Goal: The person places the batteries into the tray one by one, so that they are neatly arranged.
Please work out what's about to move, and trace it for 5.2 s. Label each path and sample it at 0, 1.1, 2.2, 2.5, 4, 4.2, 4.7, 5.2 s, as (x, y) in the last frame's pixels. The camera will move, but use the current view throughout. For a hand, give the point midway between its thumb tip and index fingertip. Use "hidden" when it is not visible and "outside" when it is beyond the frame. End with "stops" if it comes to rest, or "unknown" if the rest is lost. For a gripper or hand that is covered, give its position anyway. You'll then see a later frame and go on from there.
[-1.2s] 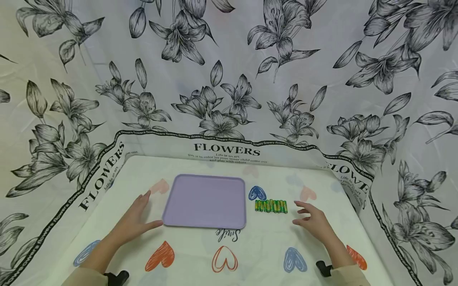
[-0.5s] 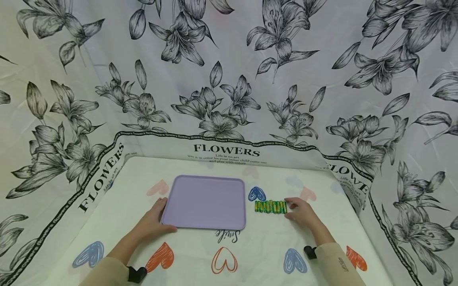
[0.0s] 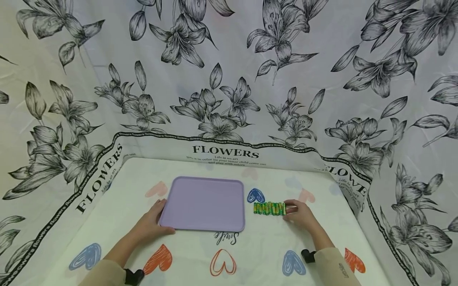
green and gold battery: (284, 209) (224, 202) (188, 205) stops
green and gold battery: (281, 209) (281, 209) (281, 209) (281, 209) (280, 208) (269, 205) (215, 202) (196, 204)
right hand: (280, 211) (218, 205) (189, 205) (209, 200) (274, 211) (263, 207) (209, 205) (189, 207)

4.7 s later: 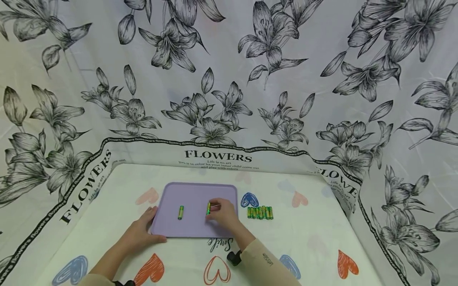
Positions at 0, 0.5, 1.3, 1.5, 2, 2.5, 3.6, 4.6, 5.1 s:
green and gold battery: (208, 208) (189, 210) stops
green and gold battery: (271, 213) (271, 213) (271, 213) (271, 213) (271, 213) (270, 207) (193, 211) (189, 212) (189, 212)
right hand: (202, 211) (181, 214) (197, 206) (224, 201) (266, 213) (264, 209) (186, 214) (209, 206) (256, 206)

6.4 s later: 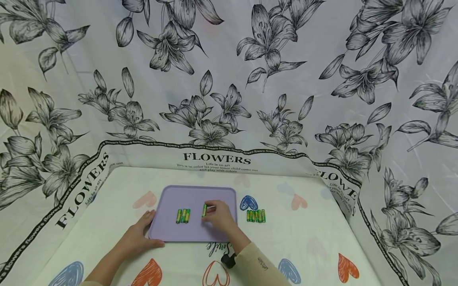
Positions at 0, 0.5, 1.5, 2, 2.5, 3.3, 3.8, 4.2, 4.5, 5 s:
green and gold battery: (205, 210) (192, 214) stops
green and gold battery: (263, 215) (263, 215) (263, 215) (263, 215) (264, 214) (211, 211) (197, 214) stops
right hand: (198, 213) (185, 217) (228, 205) (259, 218) (259, 216) (204, 214) (190, 217) (189, 217) (206, 209) (255, 213)

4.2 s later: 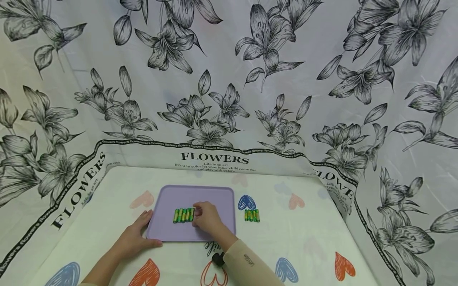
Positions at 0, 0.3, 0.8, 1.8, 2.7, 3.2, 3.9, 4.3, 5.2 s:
green and gold battery: (258, 215) (258, 215) (258, 215) (250, 208) (197, 213) stops
green and gold battery: (255, 215) (255, 215) (255, 215) (255, 215) (255, 215) (255, 215) (255, 215) (255, 215) (203, 213)
right hand: (187, 216) (204, 209) (253, 213) (245, 210) (190, 216) (191, 215) (234, 208) (249, 218) (196, 216)

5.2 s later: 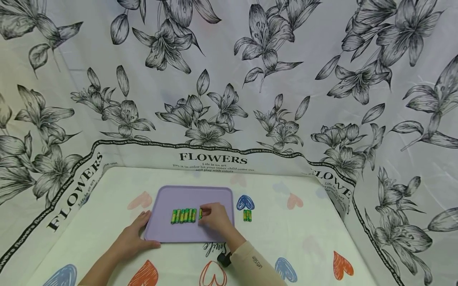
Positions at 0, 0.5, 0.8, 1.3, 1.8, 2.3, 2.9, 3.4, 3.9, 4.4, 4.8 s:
green and gold battery: (250, 215) (250, 215) (250, 215) (250, 215) (239, 207) (201, 215) stops
green and gold battery: (248, 215) (248, 215) (248, 215) (248, 215) (248, 215) (248, 215) (248, 215) (248, 215) (246, 211) (204, 215) (203, 217)
right hand: (194, 217) (199, 215) (224, 209) (244, 218) (233, 210) (195, 218) (212, 211) (242, 216) (237, 213) (198, 218) (199, 218)

